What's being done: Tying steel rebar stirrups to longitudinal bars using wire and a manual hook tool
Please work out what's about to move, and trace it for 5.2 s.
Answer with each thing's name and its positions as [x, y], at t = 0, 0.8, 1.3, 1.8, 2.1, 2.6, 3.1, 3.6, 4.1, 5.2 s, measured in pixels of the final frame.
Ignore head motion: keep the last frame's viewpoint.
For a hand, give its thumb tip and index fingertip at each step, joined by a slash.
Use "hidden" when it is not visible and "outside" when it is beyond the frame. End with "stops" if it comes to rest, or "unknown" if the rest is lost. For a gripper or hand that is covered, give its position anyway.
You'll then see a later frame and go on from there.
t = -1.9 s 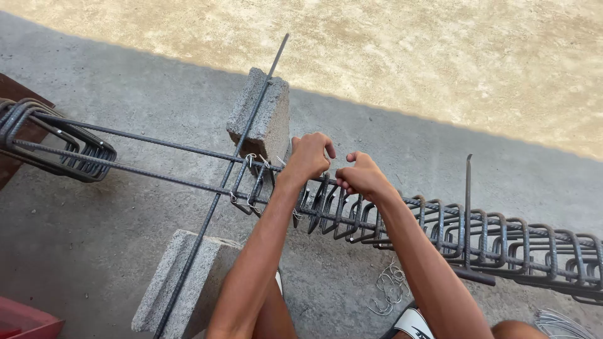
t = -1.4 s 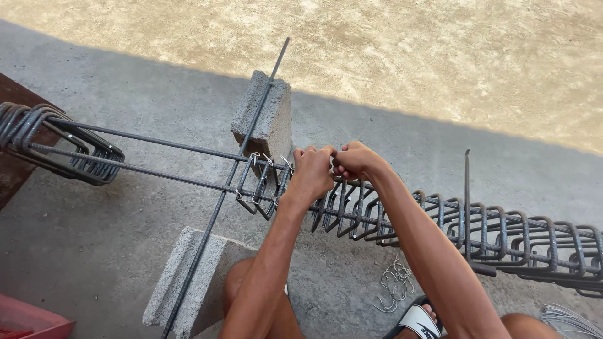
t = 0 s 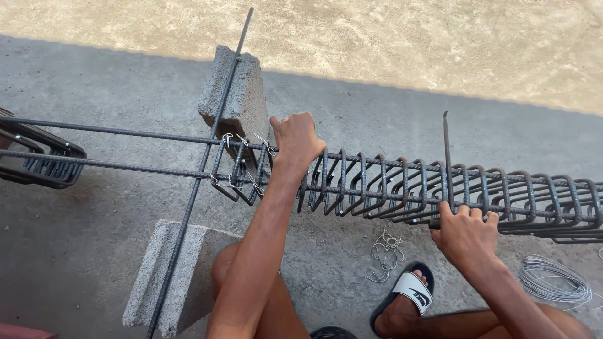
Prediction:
T-handled steel hook tool: [449, 176] [455, 181] [443, 188] [378, 211] [368, 202] [359, 195] [367, 191] [376, 184] [387, 174] [401, 176]
left hand: [312, 140]/[309, 140] [316, 132]/[307, 129] [310, 130]/[304, 129] [314, 131]/[307, 128] [316, 128]/[309, 131] [315, 131]/[310, 132] [319, 131]/[312, 133] [317, 135]/[305, 134] [325, 141]/[311, 144] [322, 137]/[313, 141]
right hand: [435, 231]/[451, 214] [459, 231]/[466, 187] [436, 259]/[452, 207] [407, 259]/[399, 230] [397, 239]/[385, 215] [386, 231]/[374, 209] [402, 231]/[381, 203] [416, 222]/[396, 190] [463, 206]/[410, 164] [441, 206]/[426, 150]

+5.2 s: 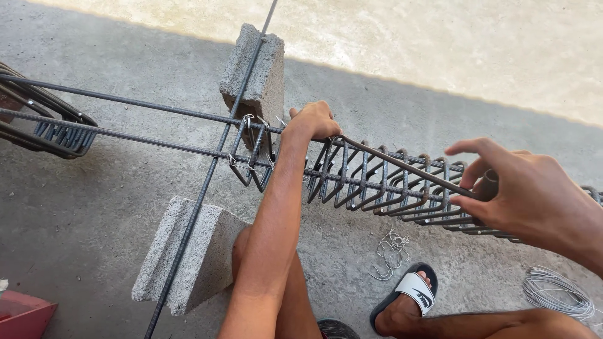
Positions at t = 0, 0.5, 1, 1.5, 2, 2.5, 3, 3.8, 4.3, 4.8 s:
T-handled steel hook tool: [424, 175] [411, 171] [396, 192] [392, 194] [385, 178] [384, 173] [389, 178] [387, 170] [394, 187] [387, 201]
left hand: [340, 131]/[330, 134] [342, 126]/[331, 134] [334, 122]/[326, 129] [334, 126]/[326, 131] [335, 126]/[325, 130] [327, 127]/[329, 130] [337, 150]/[323, 134] [330, 135]/[321, 143] [319, 139]/[320, 136] [321, 144]/[323, 130]
right hand: [463, 208]/[452, 151] [439, 204]/[434, 173] [447, 242]/[419, 196] [435, 266]/[414, 205] [426, 233]/[404, 185] [427, 212]/[405, 185] [419, 201]/[421, 193] [423, 212]/[411, 184] [425, 212]/[417, 197] [415, 234]/[407, 215]

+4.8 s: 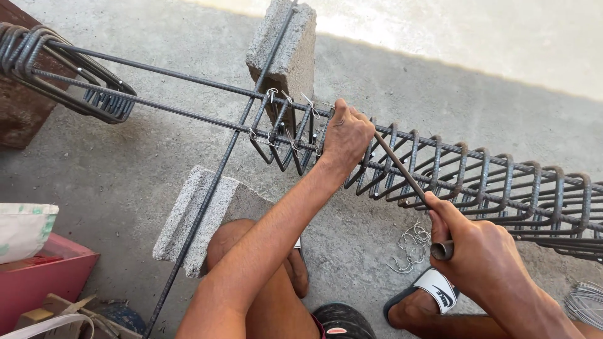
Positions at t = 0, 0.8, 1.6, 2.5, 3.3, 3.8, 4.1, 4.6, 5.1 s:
T-handled steel hook tool: [413, 184] [416, 179] [415, 152] [418, 153] [424, 170] [454, 145] [455, 146] [454, 139] [480, 134]
left hand: [348, 123]/[352, 109] [358, 126]/[351, 121] [356, 123]/[351, 113] [344, 111]/[348, 113] [350, 100]/[359, 98] [356, 98]/[361, 101] stops
right hand: [441, 220]/[433, 199] [449, 215]/[441, 196] [434, 187]/[431, 166] [442, 185]/[437, 167] [434, 218]/[455, 176] [502, 186]/[494, 158] [505, 183]/[490, 159] [523, 168]/[489, 140] [539, 159]/[544, 121]

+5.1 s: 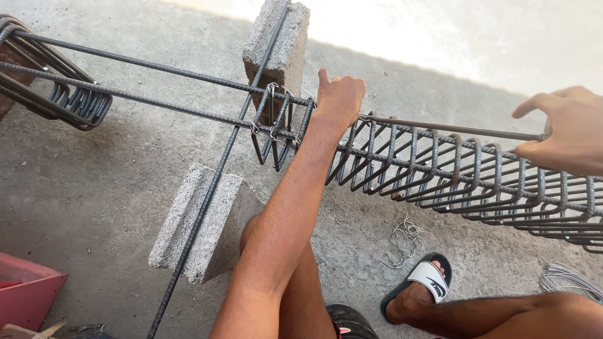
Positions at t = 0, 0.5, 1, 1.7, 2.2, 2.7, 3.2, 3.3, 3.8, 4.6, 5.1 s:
T-handled steel hook tool: [467, 131] [468, 123] [475, 104] [464, 100] [470, 106] [470, 111] [458, 125] [459, 124] [424, 122] [453, 123] [453, 122]
short piece of tie wire: [364, 117] [363, 116] [361, 116] [361, 117] [360, 118] [358, 120] [359, 119] [358, 119] [356, 120] [353, 128] [353, 126]
left hand: [346, 103]/[353, 103] [349, 106]/[352, 108] [350, 109]/[351, 108] [349, 109]/[349, 111] [341, 110]/[346, 113] [346, 113]/[346, 111] [346, 110]/[346, 112] [344, 112]/[346, 114] [345, 112]/[346, 116] [337, 118]/[339, 117] [344, 120]/[341, 114]
right hand: [523, 152]/[523, 118] [520, 144]/[548, 73] [531, 96]/[547, 60] [512, 89]/[526, 90] [526, 98]/[541, 71] [501, 108]/[534, 93] [492, 131]/[519, 136] [492, 126]/[518, 135] [427, 138]/[464, 141] [506, 129]/[473, 129] [507, 131]/[471, 134]

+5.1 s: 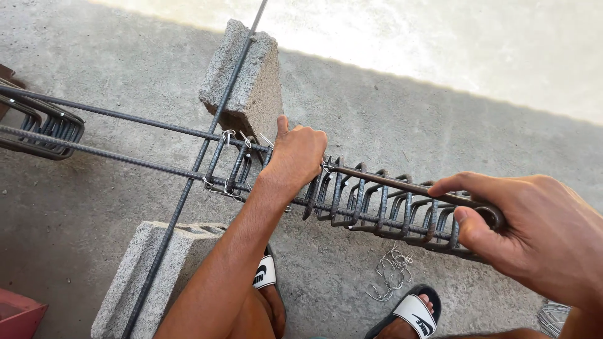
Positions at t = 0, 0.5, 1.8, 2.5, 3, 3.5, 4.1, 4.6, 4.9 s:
T-handled steel hook tool: [417, 189] [417, 187] [439, 188] [442, 183] [456, 182] [451, 187] [440, 198] [438, 207] [432, 205]
short piece of tie wire: [326, 167] [327, 166] [331, 169] [332, 170] [337, 170] [340, 166] [336, 165] [332, 168] [331, 168]
left hand: [316, 160]/[313, 153] [309, 156]/[312, 156] [313, 161]/[317, 158] [314, 165]/[316, 161] [316, 160]/[321, 159] [319, 158]/[325, 153] [332, 154]/[326, 154] [328, 155]/[319, 157] [325, 155]/[319, 156]
right hand: [474, 211]/[438, 203] [442, 205]/[445, 191] [476, 195]/[462, 189] [480, 186]/[470, 172] [537, 154]/[518, 170] unknown

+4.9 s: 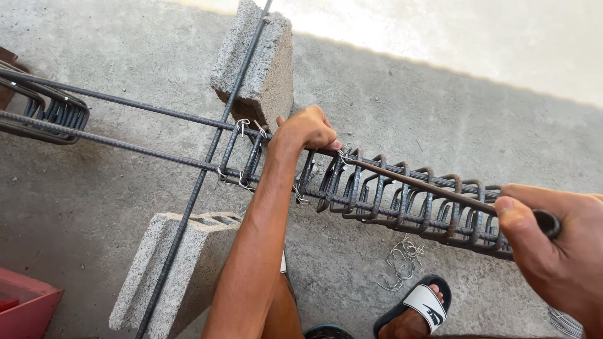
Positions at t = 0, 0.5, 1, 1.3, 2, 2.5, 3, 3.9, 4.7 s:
T-handled steel hook tool: [452, 196] [471, 166] [494, 152] outside [544, 175] [502, 173] [391, 191] [370, 193] [364, 194]
left hand: [338, 144]/[332, 145] [343, 145]/[334, 144] [347, 140]/[340, 138] [359, 143]/[350, 137] [346, 219]/[365, 145] [348, 193]/[353, 115] [347, 181]/[325, 168] stops
right hand: [512, 195]/[516, 250] [561, 121]/[548, 167] [600, 138]/[539, 153] outside/[590, 122] outside/[530, 192] [546, 225]/[490, 190] [417, 220]/[384, 209] [387, 227]/[364, 217] [376, 230]/[355, 215]

